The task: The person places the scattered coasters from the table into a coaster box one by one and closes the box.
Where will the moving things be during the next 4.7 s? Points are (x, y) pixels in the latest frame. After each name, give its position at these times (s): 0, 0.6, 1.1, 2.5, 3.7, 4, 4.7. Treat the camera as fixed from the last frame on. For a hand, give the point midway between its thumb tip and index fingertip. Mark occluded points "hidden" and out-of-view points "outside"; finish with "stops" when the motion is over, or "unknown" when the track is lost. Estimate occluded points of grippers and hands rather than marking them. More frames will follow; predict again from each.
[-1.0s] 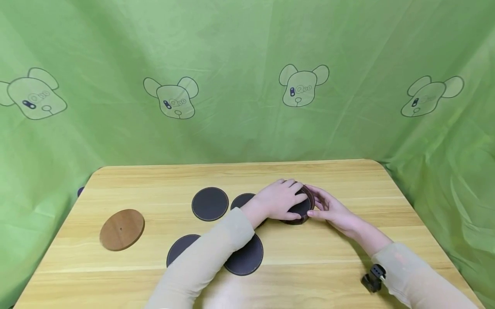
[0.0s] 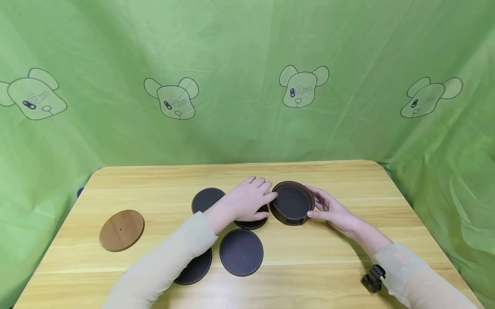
dark round leather coaster: (209, 203) (209, 203) (209, 203) (211, 205) (221, 198) (231, 196) (252, 194)
left hand: (285, 204) (260, 205) (244, 205) (235, 204) (244, 201) (253, 199) (275, 198)

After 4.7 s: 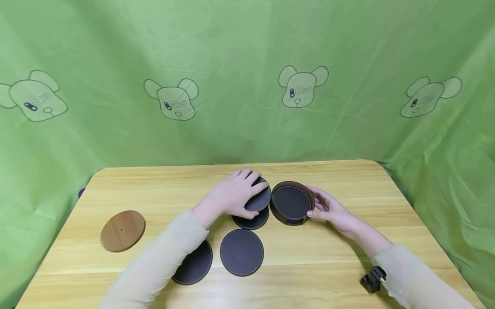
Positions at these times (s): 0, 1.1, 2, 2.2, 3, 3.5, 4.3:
dark round leather coaster: (252, 194) (285, 193) (292, 200) stops
left hand: (275, 198) (308, 198) (314, 205) (315, 205) (311, 203) (301, 200) (279, 205)

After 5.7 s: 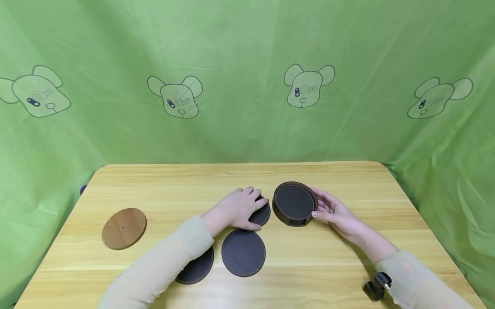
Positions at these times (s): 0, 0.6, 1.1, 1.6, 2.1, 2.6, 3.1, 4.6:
dark round leather coaster: (252, 211) (251, 206) (256, 197) (273, 195) (286, 196) (294, 200) stops
left hand: (277, 213) (275, 209) (279, 200) (297, 197) (309, 199) (316, 203) (320, 206) (319, 206)

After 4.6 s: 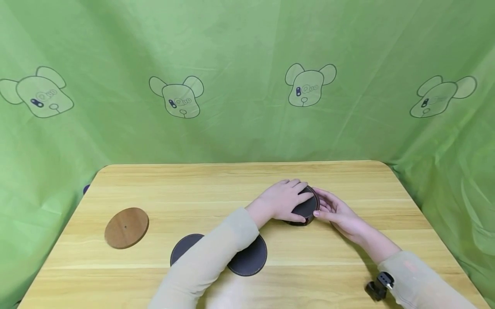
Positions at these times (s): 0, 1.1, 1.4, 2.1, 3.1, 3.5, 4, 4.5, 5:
dark round leather coaster: (247, 253) (247, 253) (247, 253) (247, 253) (246, 253) (246, 253) (254, 250) (264, 232) (273, 210)
left hand: (321, 205) (303, 212) (292, 220) (274, 251) (271, 258) (271, 260) (277, 256) (287, 237) (296, 215)

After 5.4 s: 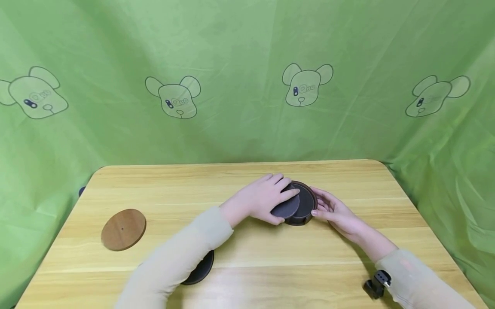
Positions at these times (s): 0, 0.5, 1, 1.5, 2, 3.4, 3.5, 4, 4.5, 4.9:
dark round leather coaster: (281, 200) (289, 198) (295, 200) stops
left hand: (303, 205) (312, 202) (318, 203) (319, 204) (319, 204) (301, 213) (298, 214) (281, 225) (260, 237) (246, 246)

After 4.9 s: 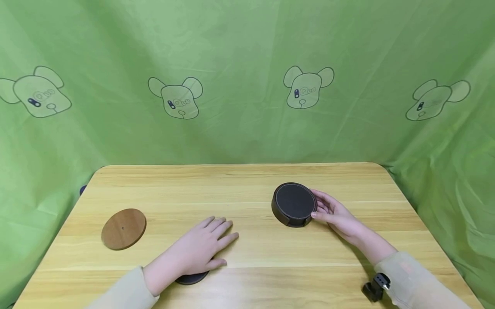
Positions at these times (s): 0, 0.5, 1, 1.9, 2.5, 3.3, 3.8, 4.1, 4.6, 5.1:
dark round leather coaster: (192, 273) (192, 273) (192, 273) (192, 259) (194, 255) (213, 240) (226, 232) (234, 227) (249, 222) (264, 213)
left hand: (246, 246) (237, 254) unknown

